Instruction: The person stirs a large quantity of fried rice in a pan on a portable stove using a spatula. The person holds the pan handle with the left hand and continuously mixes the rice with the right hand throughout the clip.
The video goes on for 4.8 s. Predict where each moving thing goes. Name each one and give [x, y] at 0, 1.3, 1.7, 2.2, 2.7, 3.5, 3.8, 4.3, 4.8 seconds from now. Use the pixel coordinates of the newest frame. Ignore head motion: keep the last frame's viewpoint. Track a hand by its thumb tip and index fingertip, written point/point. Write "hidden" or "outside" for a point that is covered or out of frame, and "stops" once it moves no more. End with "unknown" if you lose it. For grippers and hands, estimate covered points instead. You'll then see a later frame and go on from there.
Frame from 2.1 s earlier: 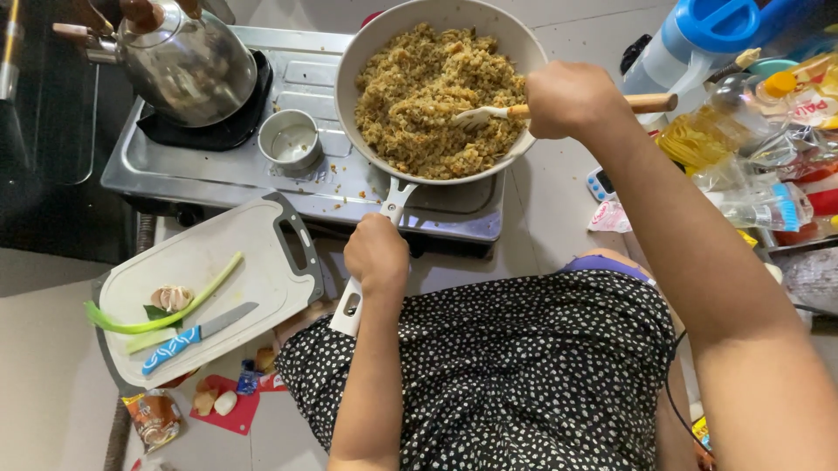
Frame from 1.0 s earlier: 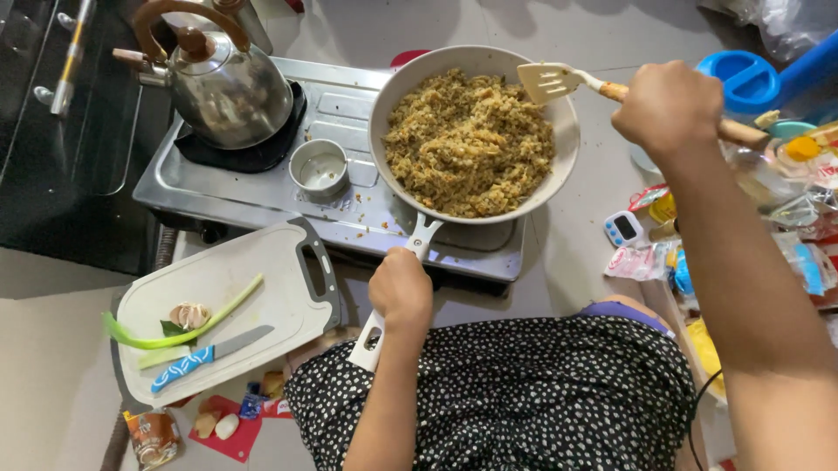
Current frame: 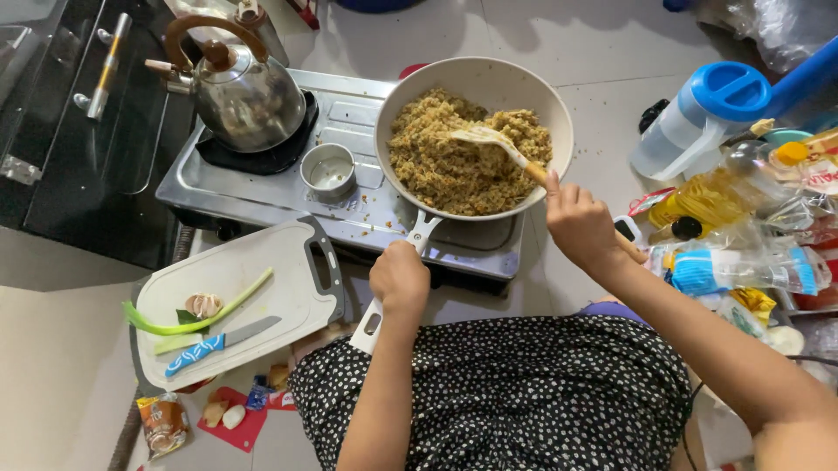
white slotted spatula with wooden handle: [540, 174] [523, 114] [575, 162] [512, 143] [536, 102] [547, 131] [461, 172] [502, 136] [510, 169]
fried rice: [466, 153] [462, 153] [462, 157] [458, 151] [457, 147] [457, 155] [446, 146] [463, 147] [467, 145]
right hand: [559, 199]/[552, 174] [529, 112]/[548, 107] [610, 187]/[581, 156] [531, 161]/[505, 141] [568, 127]/[540, 98] [583, 146]/[560, 127] [492, 171]/[472, 180] [527, 154]/[512, 146] [543, 185]/[516, 164]

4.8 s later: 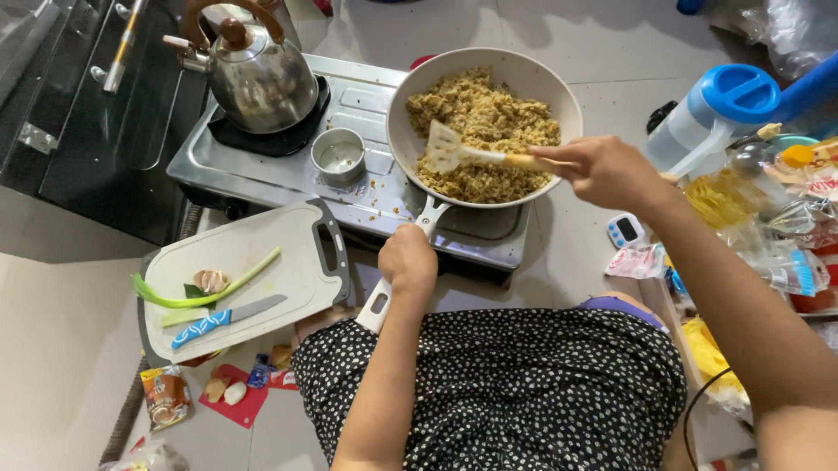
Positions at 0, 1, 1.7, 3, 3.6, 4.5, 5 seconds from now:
white slotted spatula with wooden handle: [526, 161] [560, 140] [511, 90] [535, 117] [615, 161] [572, 130] [522, 61]
fried rice: [483, 135] [481, 131] [484, 136] [486, 128] [486, 123] [471, 121] [484, 125]
right hand: [559, 178]/[532, 157] [584, 155]/[570, 142] [513, 104]/[515, 104] [552, 132]/[547, 118] [662, 175]/[640, 163] [609, 148]/[582, 126] [526, 66]/[522, 62]

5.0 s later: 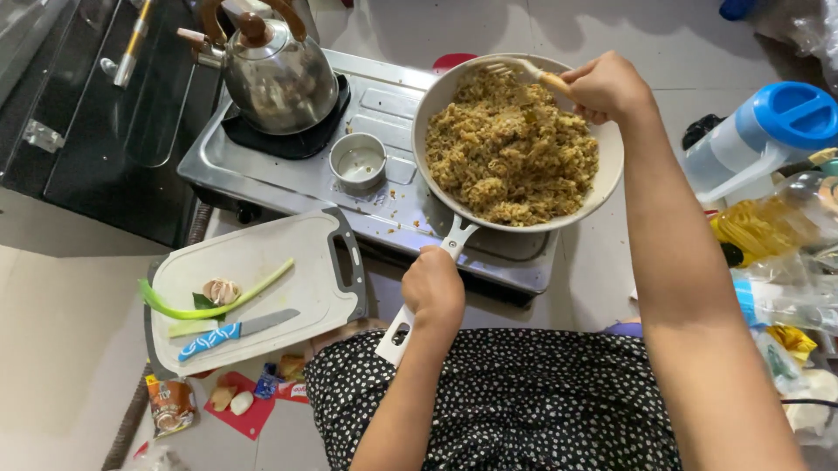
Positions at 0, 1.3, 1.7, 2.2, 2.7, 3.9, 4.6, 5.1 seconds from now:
white slotted spatula with wooden handle: [557, 84] [589, 170] [619, 192] [543, 162] [555, 164] [583, 168] stops
right hand: [561, 90]/[555, 84] [624, 200]/[590, 171] [682, 227]/[620, 197] [561, 175]/[559, 175] [580, 177]/[557, 165] [634, 176]/[584, 167] [628, 179]/[583, 170] [592, 180]/[581, 173]

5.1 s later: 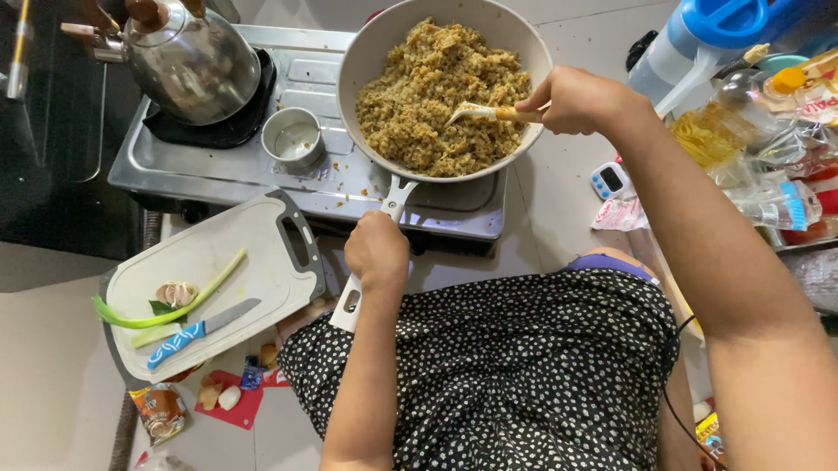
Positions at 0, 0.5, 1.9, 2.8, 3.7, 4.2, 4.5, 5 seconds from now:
white slotted spatula with wooden handle: [516, 114] [515, 115] [516, 116] [515, 119] [508, 112] [546, 70] [468, 122] [455, 105]
right hand: [527, 123]/[517, 118] [558, 120]/[517, 118] [531, 123]/[516, 115] [550, 127]/[516, 120] [552, 113]/[510, 107] [578, 70]/[562, 62] [500, 115]/[474, 118] [473, 121]/[477, 122]

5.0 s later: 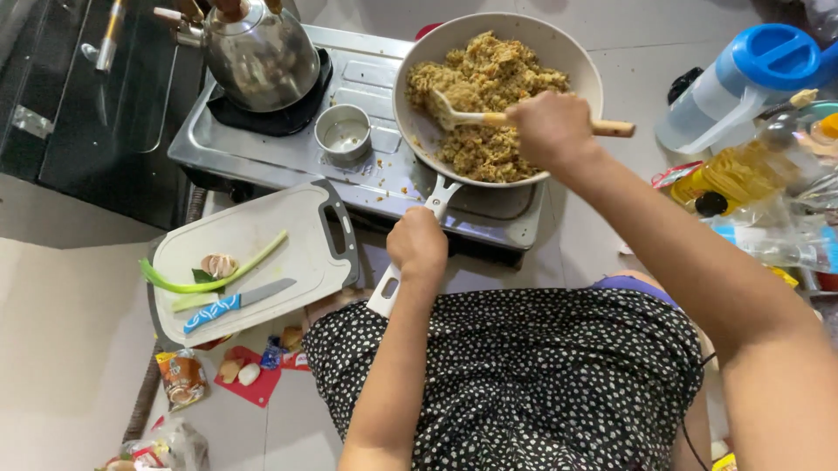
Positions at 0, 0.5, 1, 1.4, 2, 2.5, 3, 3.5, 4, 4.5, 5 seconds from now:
white slotted spatula with wooden handle: [503, 119] [592, 105] [460, 128] [498, 95] [578, 132] [555, 72] [491, 146] [535, 97] [551, 79] [534, 121] [563, 138]
right hand: [518, 137]/[521, 138] [634, 117]/[607, 99] [469, 136]/[480, 140] [513, 115]/[515, 118] [608, 153]/[587, 134] [560, 100]/[558, 85] [523, 181]/[494, 148] [557, 123]/[557, 136] [594, 98]/[559, 80] [562, 136]/[547, 140] [604, 155]/[582, 162]

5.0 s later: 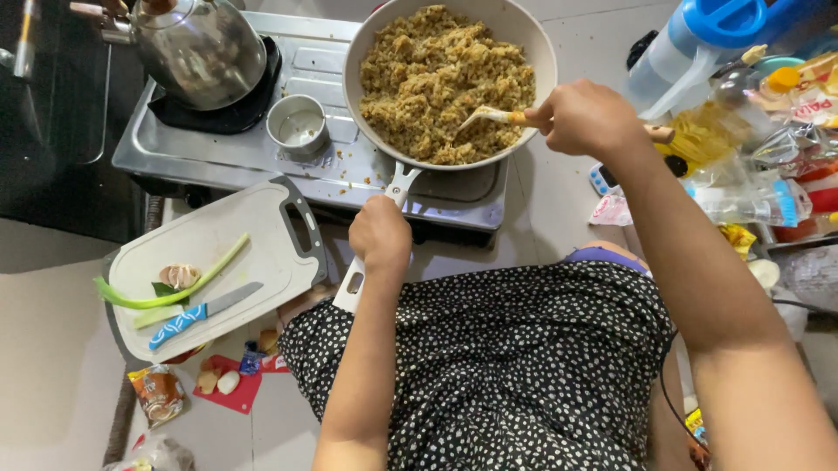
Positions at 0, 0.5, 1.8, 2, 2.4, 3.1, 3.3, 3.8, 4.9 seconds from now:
white slotted spatula with wooden handle: [524, 119] [557, 113] [552, 78] [538, 99] [535, 77] [477, 149] stops
fried rice: [445, 86] [449, 87] [446, 94] [441, 92] [441, 93] [424, 95] [427, 93] [436, 86] [436, 86]
right hand: [566, 133]/[545, 142] [595, 120]/[563, 117] [566, 79]/[578, 80] [553, 103]/[561, 115] [548, 88]/[556, 98] [495, 177]/[483, 153] [489, 175]/[479, 151] stops

